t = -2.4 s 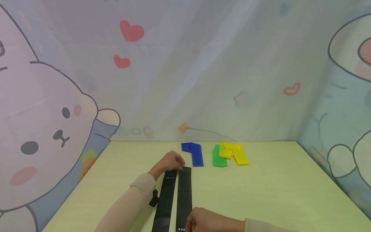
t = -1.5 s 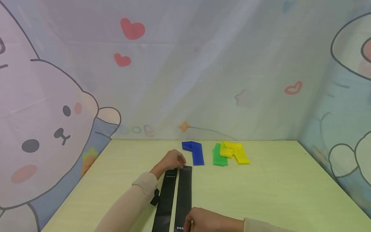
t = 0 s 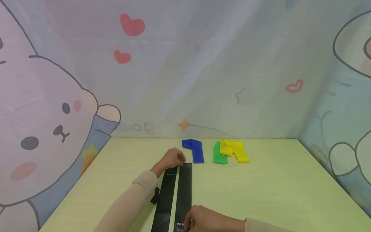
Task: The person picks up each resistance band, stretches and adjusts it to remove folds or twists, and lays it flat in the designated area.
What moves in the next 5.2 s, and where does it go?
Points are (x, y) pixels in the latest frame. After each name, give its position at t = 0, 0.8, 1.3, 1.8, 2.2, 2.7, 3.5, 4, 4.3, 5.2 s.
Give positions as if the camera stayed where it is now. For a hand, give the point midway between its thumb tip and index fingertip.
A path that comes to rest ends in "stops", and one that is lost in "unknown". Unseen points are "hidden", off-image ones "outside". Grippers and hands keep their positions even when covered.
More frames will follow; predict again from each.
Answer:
left hand: (183, 161) (182, 160) (183, 160) (183, 160) (182, 160) (182, 160) (183, 160) (183, 160) (183, 160) (181, 149)
right hand: (185, 226) (185, 225) (185, 225) (184, 226) (184, 227) (184, 229) (180, 231) (181, 230) (181, 231) (188, 195)

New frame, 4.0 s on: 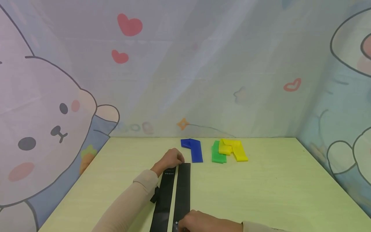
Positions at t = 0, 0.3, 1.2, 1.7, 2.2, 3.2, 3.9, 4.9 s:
left hand: (182, 160) (182, 159) (180, 148) (179, 141) (181, 139) (182, 141) (182, 142) (183, 131)
right hand: (180, 230) (179, 231) (186, 194) (194, 163) (196, 155) (196, 154) (197, 156) (193, 160)

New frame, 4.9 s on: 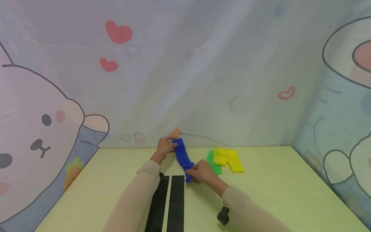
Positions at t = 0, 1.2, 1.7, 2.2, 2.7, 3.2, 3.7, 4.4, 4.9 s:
blue resistance band: (183, 159) (191, 172) (190, 178) (192, 189) (195, 198) (194, 203) stops
left hand: (177, 140) (181, 138) (183, 141) (186, 148) (193, 157) (191, 165) (191, 168) stops
right hand: (187, 172) (196, 200) (194, 209) (194, 221) outside outside outside stops

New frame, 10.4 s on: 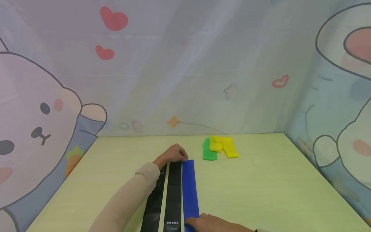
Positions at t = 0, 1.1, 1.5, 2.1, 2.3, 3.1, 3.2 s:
left hand: (186, 157) (186, 157) (186, 158) (186, 157) (185, 156) (193, 146) (195, 146)
right hand: (185, 228) (185, 227) (186, 227) (186, 227) (187, 223) (209, 173) (212, 170)

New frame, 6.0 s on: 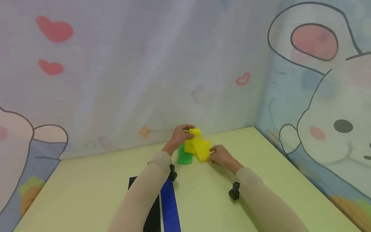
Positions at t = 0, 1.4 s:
yellow resistance band: (197, 144) (198, 133)
left hand: (194, 130) (195, 107)
right hand: (207, 152) (199, 156)

